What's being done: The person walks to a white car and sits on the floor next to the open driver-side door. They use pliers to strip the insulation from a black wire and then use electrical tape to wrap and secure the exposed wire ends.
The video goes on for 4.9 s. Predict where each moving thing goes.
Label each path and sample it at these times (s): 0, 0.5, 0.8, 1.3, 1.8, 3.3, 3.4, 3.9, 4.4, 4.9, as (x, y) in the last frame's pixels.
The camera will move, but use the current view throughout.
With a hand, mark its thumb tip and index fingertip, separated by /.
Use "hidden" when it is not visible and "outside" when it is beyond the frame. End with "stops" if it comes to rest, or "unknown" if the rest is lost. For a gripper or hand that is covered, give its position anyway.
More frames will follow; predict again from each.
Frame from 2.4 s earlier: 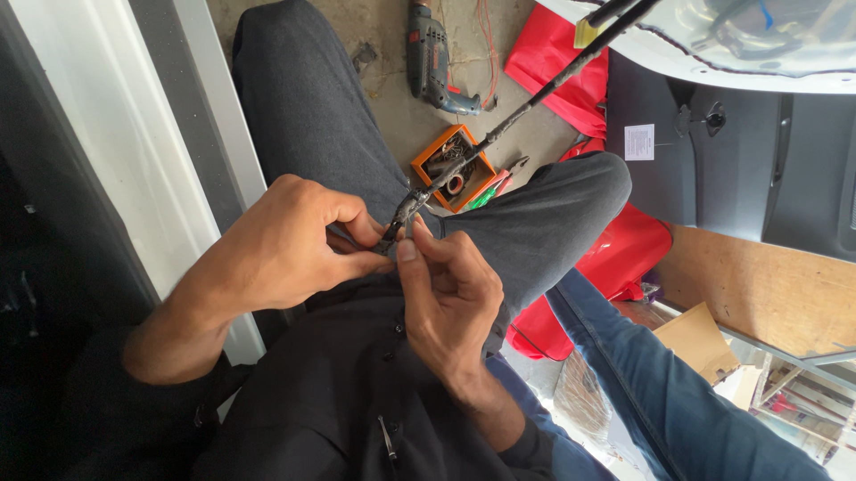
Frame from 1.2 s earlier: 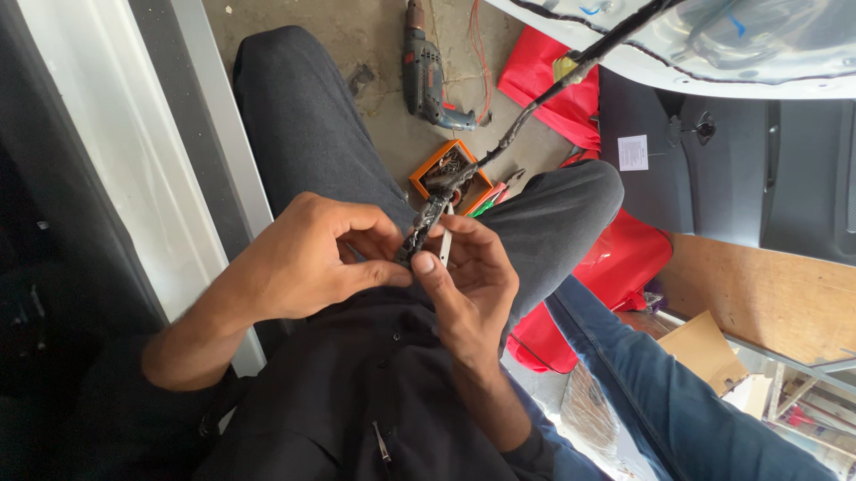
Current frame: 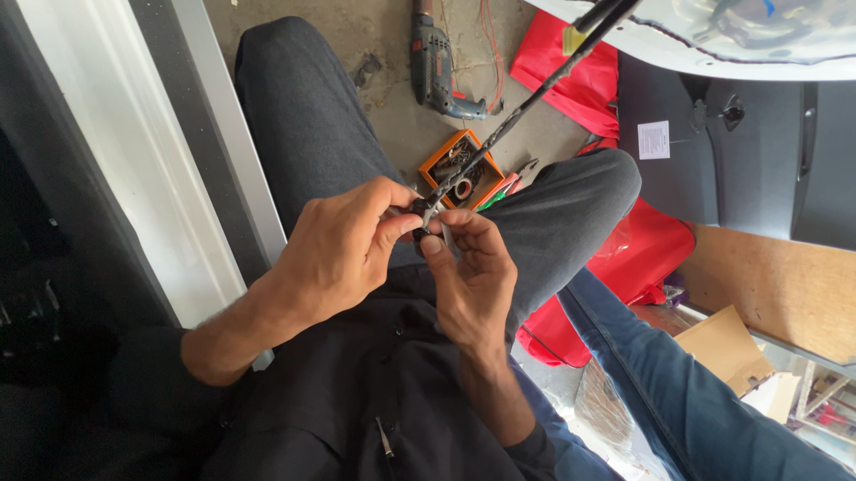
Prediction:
black taped wire harness with white connector: (492, 139) (500, 141) (498, 147) (506, 138) (507, 148) (509, 141) (511, 142) (507, 145) (527, 143) (586, 157)
small metal cutter blade: (439, 224) (449, 233) (514, 240) (460, 237) (467, 246) (469, 244) (470, 243) (461, 241) (466, 242) (473, 197)
left hand: (415, 217)/(404, 203) (410, 229)/(415, 211) (411, 237)/(403, 224) (432, 237)/(427, 200) (441, 240)/(408, 229) (423, 232)/(427, 207) (419, 234)/(425, 210) (411, 245)/(408, 225) (401, 289)/(403, 270) (335, 326)/(348, 312)
right hand: (428, 244)/(443, 218) (439, 246)/(449, 224) (497, 250)/(513, 232) (428, 248)/(454, 221) (439, 246)/(459, 230) (443, 245)/(462, 230) (446, 245)/(463, 229) (437, 246)/(455, 227) (441, 244)/(455, 224) (447, 277)/(462, 244)

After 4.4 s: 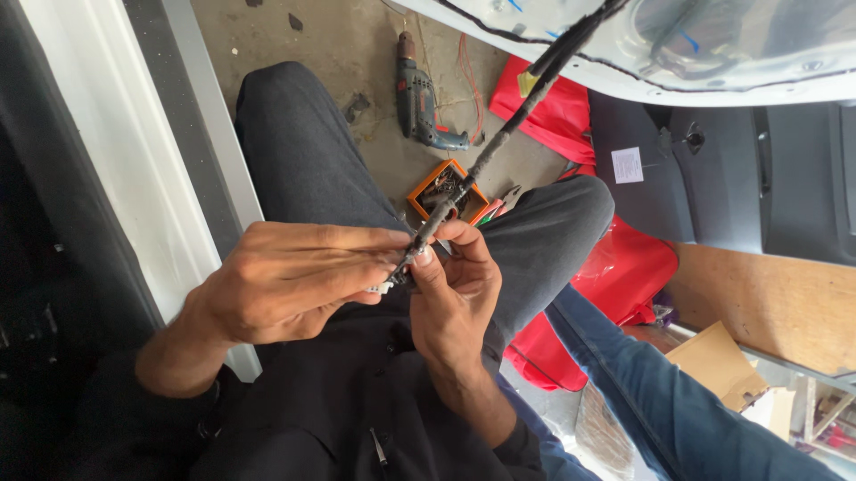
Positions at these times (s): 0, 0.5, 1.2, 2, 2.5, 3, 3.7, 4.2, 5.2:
black taped wire harness with white connector: (487, 155) (530, 160) (401, 30) (384, 81) (420, 119) (480, 172) (497, 142) (470, 177) (445, 85)
small metal cutter blade: (441, 247) (449, 211) (456, 180) (444, 179) hidden hidden hidden hidden hidden
left hand: (379, 287)/(380, 268) (316, 310)/(327, 298) (60, 118)/(109, 116) (87, 151)/(166, 166) (198, 264)/(258, 271) (282, 303)/(319, 304) (324, 236)/(319, 212) (314, 185)/(313, 185) (295, 167)/(295, 161)
right hand: (418, 250)/(431, 232) (420, 274)/(434, 245) (470, 187)/(468, 175) (431, 184)/(434, 169) (326, 266)/(329, 233) (411, 282)/(420, 260) (415, 254)/(425, 232) (463, 205)/(461, 170) (483, 171)/(493, 194)

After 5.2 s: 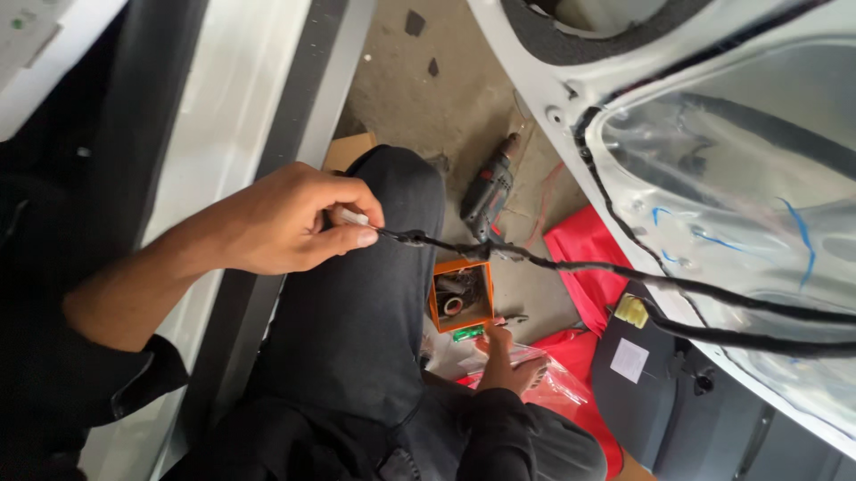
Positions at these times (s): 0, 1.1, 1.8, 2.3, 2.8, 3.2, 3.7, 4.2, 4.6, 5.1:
black taped wire harness with white connector: (562, 265) (590, 214) (624, 302) (536, 209) (475, 145) (439, 106) (375, 209) (414, 252) (471, 287) outside
red-handled pliers: (498, 323) (419, 341) (608, 377) (537, 357) (530, 331) (526, 311) (526, 311) (526, 311) hidden hidden
left hand: (372, 240)/(373, 229) (364, 254)/(392, 231) (358, 286)/(352, 264) (374, 279)/(366, 266) unknown
right hand: (508, 288)/(504, 312) (390, 364)/(389, 327) (601, 402)/(623, 392) (550, 344)/(563, 348) (538, 320)/(549, 323) (589, 332)/(594, 321) (445, 292)/(451, 304) (444, 284)/(454, 291) (489, 282)/(493, 283) outside

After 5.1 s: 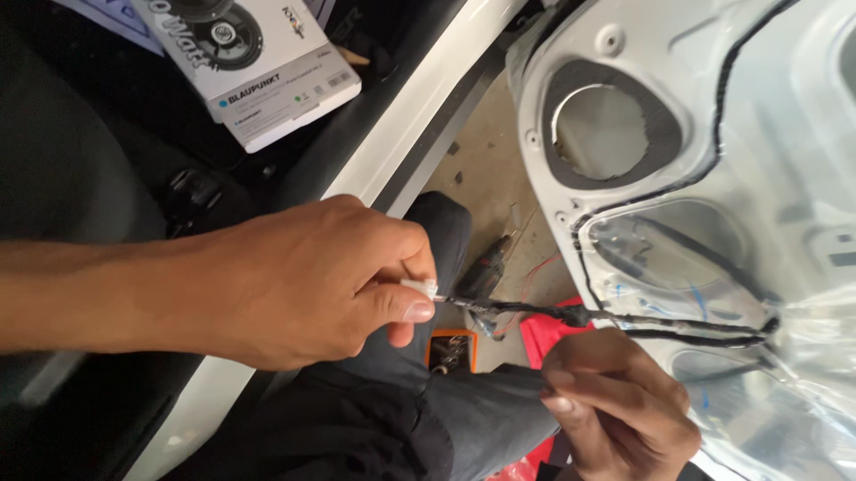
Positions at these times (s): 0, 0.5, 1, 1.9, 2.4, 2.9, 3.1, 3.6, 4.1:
black taped wire harness with white connector: (575, 315) (593, 329) (596, 325) (567, 319) (557, 318) (565, 316) (567, 312) (564, 325) (562, 325)
small metal cutter blade: (551, 390) (479, 332) (468, 324) (465, 323) (464, 322) (471, 318) (476, 322) (476, 329) hidden
left hand: (434, 304)/(407, 315) (424, 321)/(366, 323) (413, 324)/(372, 316) (430, 305)/(394, 331) (429, 282)/(378, 343) (421, 306)/(420, 301) (423, 333)/(424, 302) (443, 311)/(376, 345) (433, 319)/(375, 343)
right hand: (539, 383)/(555, 366) (487, 335)/(489, 314) (478, 324)/(476, 304) (535, 347)/(537, 328) (486, 329)/(482, 321) (504, 316)/(499, 308) (503, 313)/(499, 311) (484, 321)/(490, 327) (484, 325)/(476, 324)

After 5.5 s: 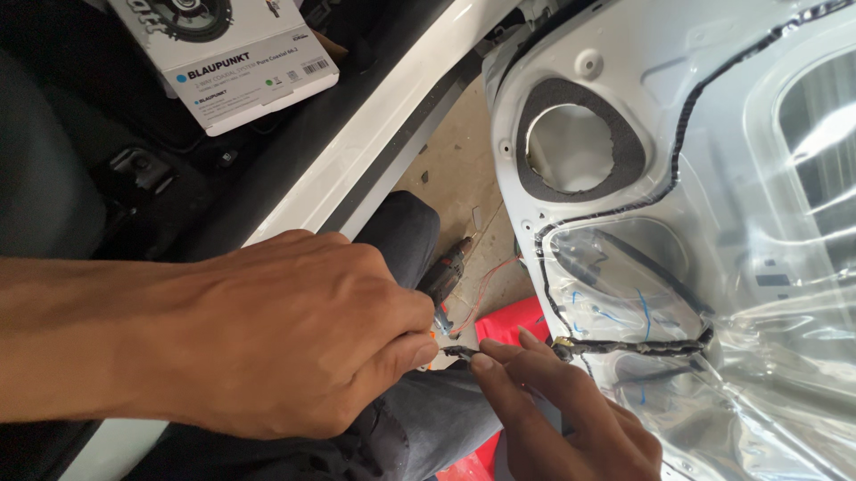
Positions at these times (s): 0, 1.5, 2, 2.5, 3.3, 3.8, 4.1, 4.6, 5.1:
black taped wire harness with white connector: (562, 346) (592, 352) (574, 351) (570, 341) (560, 337) (567, 332) (561, 326) stops
small metal cutter blade: hidden hidden (443, 288) (452, 276) (433, 294) (485, 286) (500, 278) (515, 267) (499, 268)
left hand: (427, 350)/(370, 370) (369, 353)/(355, 344) (371, 353)/(348, 336) (371, 356)/(342, 334) (384, 343)/(345, 318) (391, 341)/(362, 333) (387, 340)/(379, 313) (385, 336)/(367, 320) (435, 375)/(405, 288)
right hand: (514, 383)/(483, 358) (453, 341)/(439, 334) (445, 319)/(428, 321) (449, 308)/(438, 309) (434, 323)/(422, 311) (477, 306)/(464, 298) (490, 293)/(473, 288) (506, 282)/(484, 275) (489, 285)/(475, 280)

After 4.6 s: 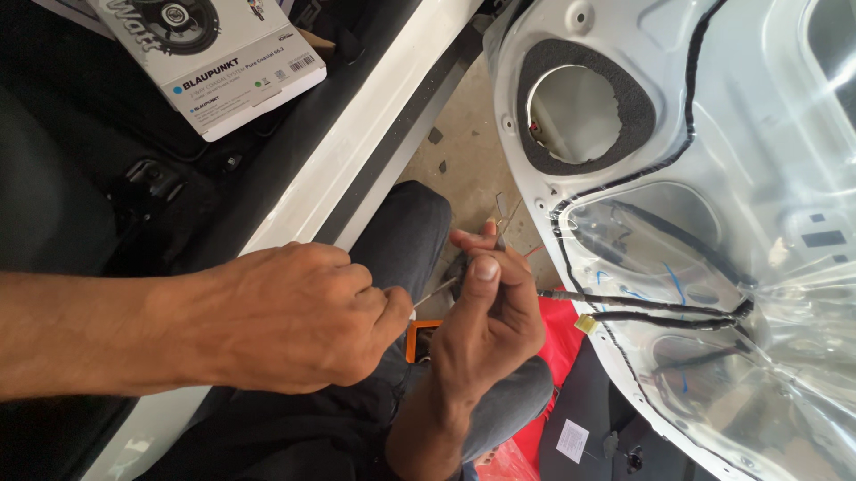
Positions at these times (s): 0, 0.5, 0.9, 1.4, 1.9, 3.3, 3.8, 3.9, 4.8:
black taped wire harness with white connector: (551, 294) (555, 298) (557, 312) (551, 318) (564, 316) (574, 307) (582, 319) (574, 318) (566, 310)
small metal cutter blade: (499, 242) (484, 245) (480, 250) (496, 273) (512, 296) (542, 291) hidden hidden hidden
left hand: (368, 319)/(348, 304) (419, 358)/(394, 273) (434, 323)/(401, 340) (424, 330)/(380, 356) (454, 339)/(398, 355) (441, 328)/(392, 350) (434, 292)/(384, 347) (438, 294)/(384, 344) (436, 297)/(376, 337)
right hand: (488, 258)/(468, 253) (474, 263)/(461, 260) (485, 280)/(462, 259) (435, 303)/(433, 290) (507, 307)/(484, 289) (540, 305)/(508, 285) (479, 323)/(530, 292) (435, 308)/(490, 289) (438, 291)/(460, 284)

